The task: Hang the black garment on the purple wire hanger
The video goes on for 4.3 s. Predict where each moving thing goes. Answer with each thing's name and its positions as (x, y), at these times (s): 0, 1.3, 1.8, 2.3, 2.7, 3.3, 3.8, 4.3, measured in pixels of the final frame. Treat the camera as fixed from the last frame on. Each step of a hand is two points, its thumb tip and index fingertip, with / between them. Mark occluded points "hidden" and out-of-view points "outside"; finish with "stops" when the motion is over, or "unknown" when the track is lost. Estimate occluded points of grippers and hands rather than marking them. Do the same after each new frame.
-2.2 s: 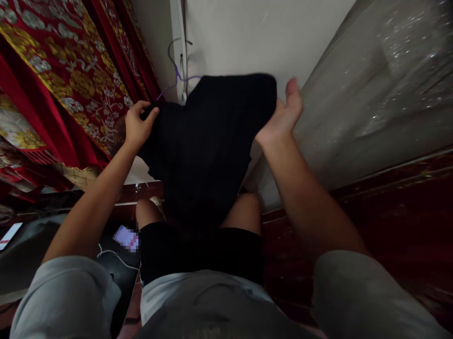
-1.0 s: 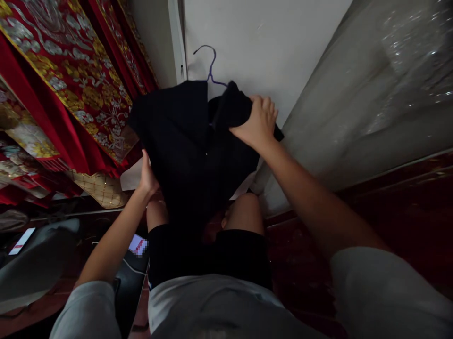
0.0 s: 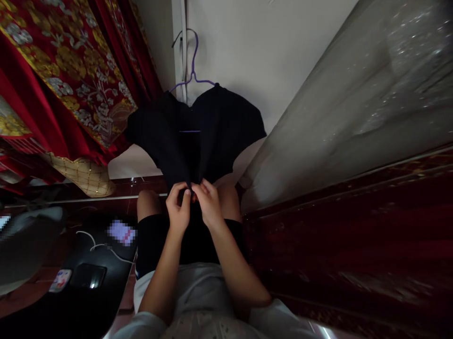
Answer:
black garment: (193, 141) (191, 140) (192, 142) (193, 147) (197, 151) (186, 147) (176, 175) (204, 164)
left hand: (186, 189)/(189, 185) (193, 190)/(194, 185) (191, 188)/(192, 184) (212, 185)/(215, 186) (203, 112)/(200, 111) (134, 141)/(131, 149) (182, 131)/(177, 133) (182, 190)/(188, 188)
right hand: (191, 182)/(195, 188) (193, 188)/(194, 187) (197, 184)/(194, 185) (204, 90)/(208, 94) (203, 107)/(206, 114) (201, 156)/(208, 157) (184, 165)/(180, 158) (196, 114)/(193, 117)

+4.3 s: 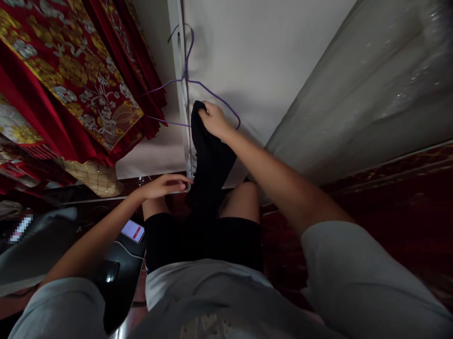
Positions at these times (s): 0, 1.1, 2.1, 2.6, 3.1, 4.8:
black garment: (209, 160) (203, 163) (209, 144) (214, 140) (204, 145) (197, 151)
purple wire hanger: (186, 80) (186, 80) (186, 80) (185, 70) (189, 65) hidden
left hand: (187, 187)/(193, 185) (159, 139)/(157, 143) (164, 105)/(168, 105) (155, 87)/(154, 100) (163, 78)/(165, 85) (191, 177)/(189, 176)
right hand: (199, 110)/(196, 113) (240, 111)/(251, 115) (275, 96)/(280, 75) unknown

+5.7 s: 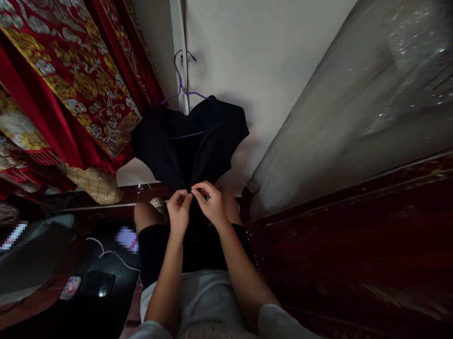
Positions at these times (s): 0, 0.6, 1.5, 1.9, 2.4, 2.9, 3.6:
black garment: (191, 153) (192, 152) (192, 153) (190, 153) (185, 156) (184, 153) (191, 162)
left hand: (192, 194)/(191, 193) (190, 193)/(189, 195) (199, 202)/(198, 204) (192, 206)/(189, 208) (186, 206)/(183, 207) (188, 202)/(184, 204) (193, 109)/(190, 114)
right hand: (194, 191)/(192, 191) (192, 188)/(192, 187) (206, 183)/(206, 183) (202, 179)/(202, 179) (195, 149)/(194, 151) (186, 96)/(189, 101) (193, 116)/(188, 115)

